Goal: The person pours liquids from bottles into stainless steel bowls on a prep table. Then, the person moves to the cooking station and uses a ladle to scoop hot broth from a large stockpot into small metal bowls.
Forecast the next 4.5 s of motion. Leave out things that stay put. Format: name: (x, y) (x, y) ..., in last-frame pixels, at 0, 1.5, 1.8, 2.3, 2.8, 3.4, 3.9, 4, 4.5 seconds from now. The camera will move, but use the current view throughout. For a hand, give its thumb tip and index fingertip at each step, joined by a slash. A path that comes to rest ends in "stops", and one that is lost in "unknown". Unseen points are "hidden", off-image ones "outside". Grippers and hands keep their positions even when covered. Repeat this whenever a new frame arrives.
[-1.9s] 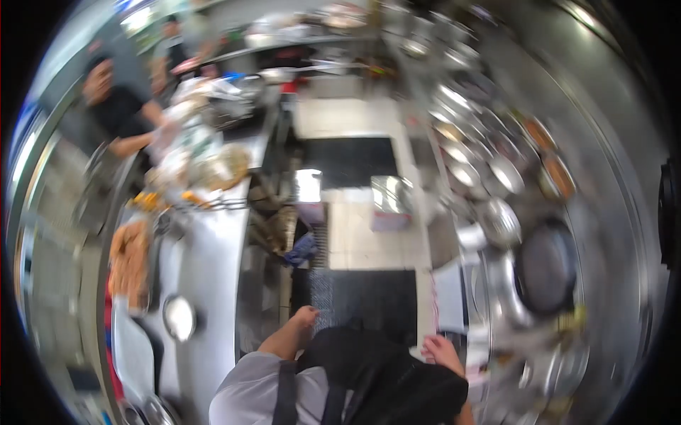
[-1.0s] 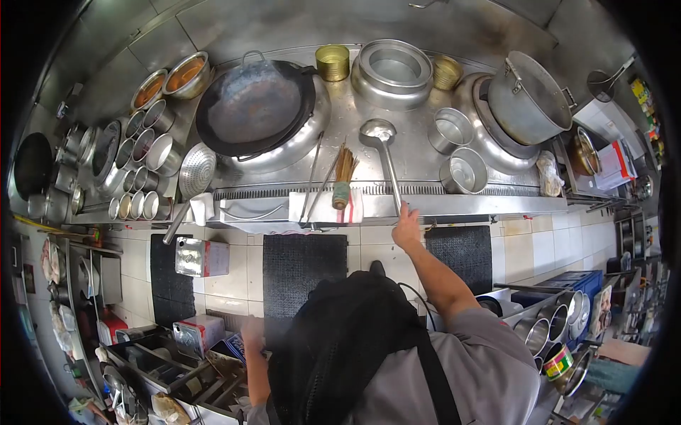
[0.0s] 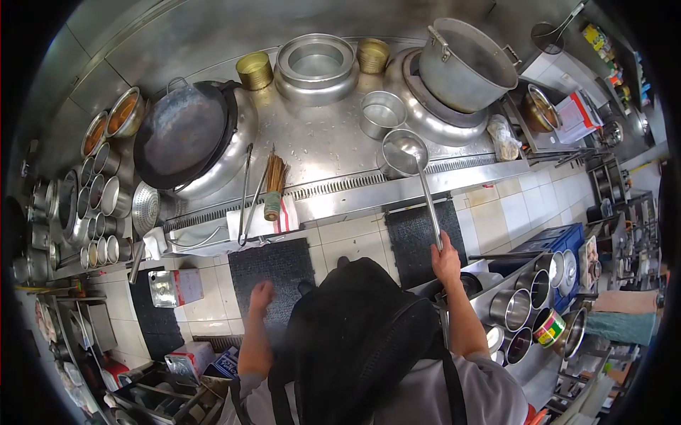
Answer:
long steel ladle with wooden handle: (428, 194) (458, 195) (448, 193) (453, 186) (455, 193) stops
left hand: (270, 284)/(273, 285) (308, 317)/(310, 320) (312, 318)/(313, 319) (321, 325)/(323, 327) (317, 321)/(318, 322) (317, 317)/(319, 317) (320, 322)/(322, 323) stops
right hand: (435, 247)/(444, 233) (461, 228)/(459, 227) (459, 232)/(464, 218) (461, 208)/(463, 213) (467, 214)/(471, 219) (464, 237)/(467, 222) (457, 225)/(458, 217) (457, 218)/(456, 218) (468, 216)/(465, 218)

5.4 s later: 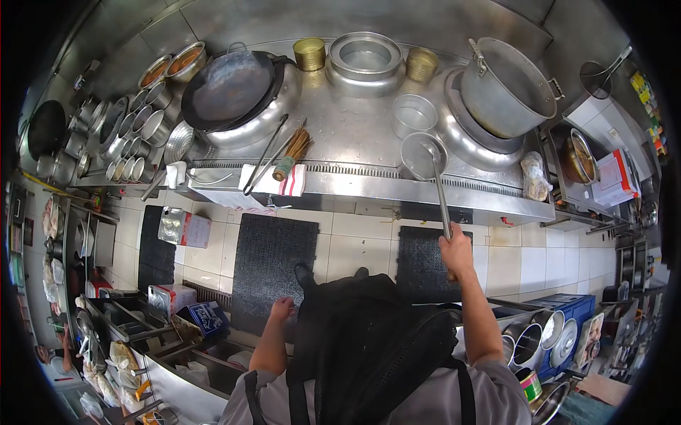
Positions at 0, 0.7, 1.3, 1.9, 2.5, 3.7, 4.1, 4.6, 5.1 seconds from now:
long steel ladle with wooden handle: (441, 194) (446, 192) (445, 194) (440, 191) (364, 170) (360, 142) (360, 142) hidden hidden
small straight-sided steel bowl: (415, 116) (415, 116) (415, 116) (415, 116) (415, 116) (412, 113) (400, 94) (272, 77) (166, 107)
left hand: (292, 298)/(294, 301) (296, 300)/(298, 302) (294, 288)/(295, 290) (284, 288)/(285, 290) (240, 247)/(242, 245) (394, 111)/(392, 106) (378, 90)/(373, 85) (244, 90)/(243, 84) (149, 120)/(148, 120)
right hand: (444, 237)/(454, 223) (457, 219)/(455, 222) (443, 239)/(453, 226) (436, 246)/(448, 226) (359, 220)/(369, 201) (434, 121)/(437, 120) (429, 102)/(430, 100) (296, 64)/(300, 68) (182, 91)/(182, 89)

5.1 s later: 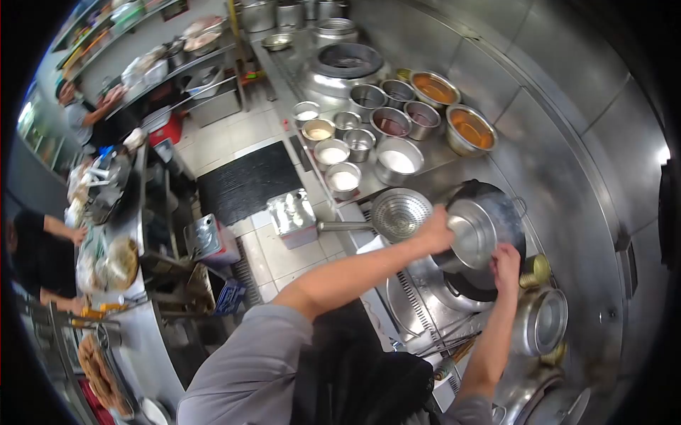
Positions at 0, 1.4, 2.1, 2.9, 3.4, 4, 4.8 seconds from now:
small straight-sided steel bowl: (467, 235) (439, 144) stops
left hand: (450, 232)/(443, 217) (424, 134)/(420, 131) (400, 160)/(391, 161) (403, 160)/(395, 162) (404, 159)/(396, 162) (386, 189)/(383, 191) (395, 309)/(390, 307)
right hand: (495, 252)/(495, 248) (459, 153)/(457, 152) (458, 155)/(457, 153) (459, 151)/(457, 149) (456, 150)/(459, 152) (521, 234)/(519, 243) (451, 424)/(461, 420)

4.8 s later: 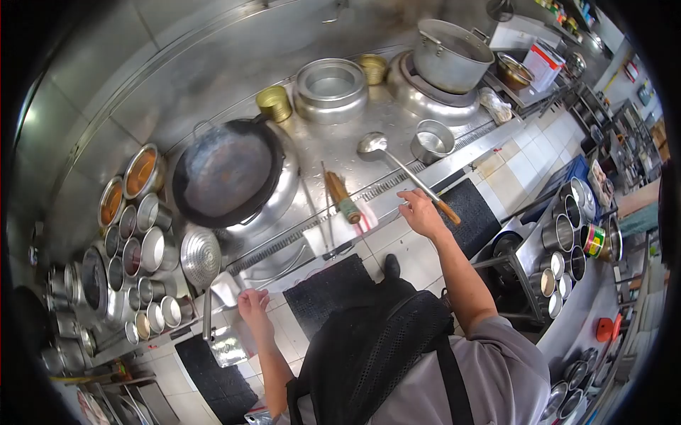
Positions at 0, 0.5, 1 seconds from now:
left hand: (252, 291)/(254, 293) (415, 158)/(410, 155) (425, 136)/(418, 134)
right hand: (404, 209)/(402, 195) (469, 163)/(468, 156) (455, 140)/(454, 139)

